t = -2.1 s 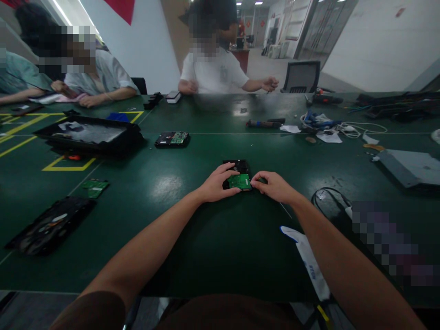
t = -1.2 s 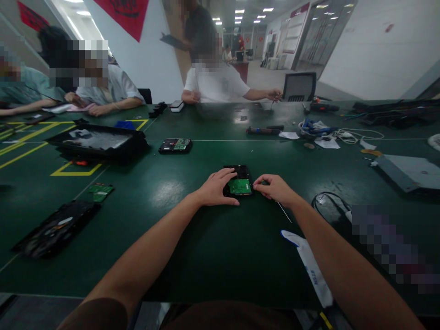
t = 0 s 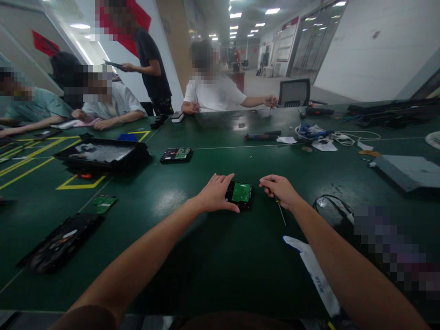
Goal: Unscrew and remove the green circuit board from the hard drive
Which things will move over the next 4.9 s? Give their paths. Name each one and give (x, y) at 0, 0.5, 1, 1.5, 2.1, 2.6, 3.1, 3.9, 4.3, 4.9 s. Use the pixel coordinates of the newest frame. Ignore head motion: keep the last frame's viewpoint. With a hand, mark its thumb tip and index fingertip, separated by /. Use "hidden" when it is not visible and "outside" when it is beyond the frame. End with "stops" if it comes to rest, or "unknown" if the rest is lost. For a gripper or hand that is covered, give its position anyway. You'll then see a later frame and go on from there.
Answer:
black hard drive with green circuit board: (233, 194) (237, 212) (252, 208) (248, 205) (248, 207) (248, 206) (248, 206) (248, 205) (247, 205) (243, 198)
black and yellow screwdriver: (278, 202) (277, 195) (266, 188) (234, 171) (208, 157) (211, 162) (221, 185) (223, 187) (224, 187) (221, 184)
left hand: (239, 211)/(236, 175) (237, 237)/(233, 202) (259, 202)/(250, 188) (242, 179)/(239, 161) (213, 164)/(215, 156) (214, 169)/(216, 164) (226, 190)/(226, 192) (230, 196)/(229, 195) (230, 194)/(231, 194) (230, 191)/(234, 184)
right hand: (259, 181)/(261, 181) (264, 177)/(266, 176) (261, 165)/(264, 168) (238, 149)/(240, 151) (233, 190)/(232, 191) (234, 184)/(233, 185) (235, 188)/(235, 187) (241, 185)/(239, 184) (249, 182)/(244, 184) (246, 180)/(244, 179)

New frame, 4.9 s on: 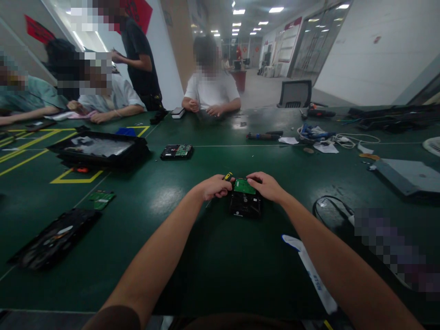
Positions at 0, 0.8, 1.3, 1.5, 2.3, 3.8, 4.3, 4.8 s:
black and yellow screwdriver: (223, 182) (219, 145) (226, 156) (227, 157) (228, 159) stops
left hand: (233, 191)/(237, 183) (226, 145)/(223, 142) (230, 155)/(228, 143) (230, 156)/(230, 143) (232, 159)/(232, 146) stops
right hand: (249, 180)/(246, 178) (244, 184)/(244, 179) (245, 184)/(244, 179) (245, 185)/(244, 179) (244, 190)/(243, 178) (244, 182)/(243, 179) (239, 182)/(239, 179) (239, 183)/(239, 179)

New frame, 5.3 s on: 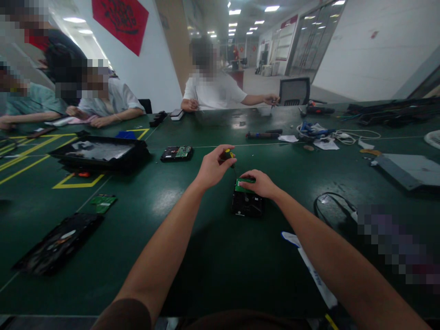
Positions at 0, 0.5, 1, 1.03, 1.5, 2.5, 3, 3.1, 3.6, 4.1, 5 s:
left hand: (234, 160)/(235, 148) (235, 161)/(235, 148) (235, 161)/(235, 149) (235, 161)/(235, 149) (236, 162)/(237, 149) (238, 162)/(241, 150) (237, 162)/(239, 150) (236, 161)/(240, 147) (240, 159)/(242, 152) (239, 157)/(239, 148) (239, 151)/(243, 152)

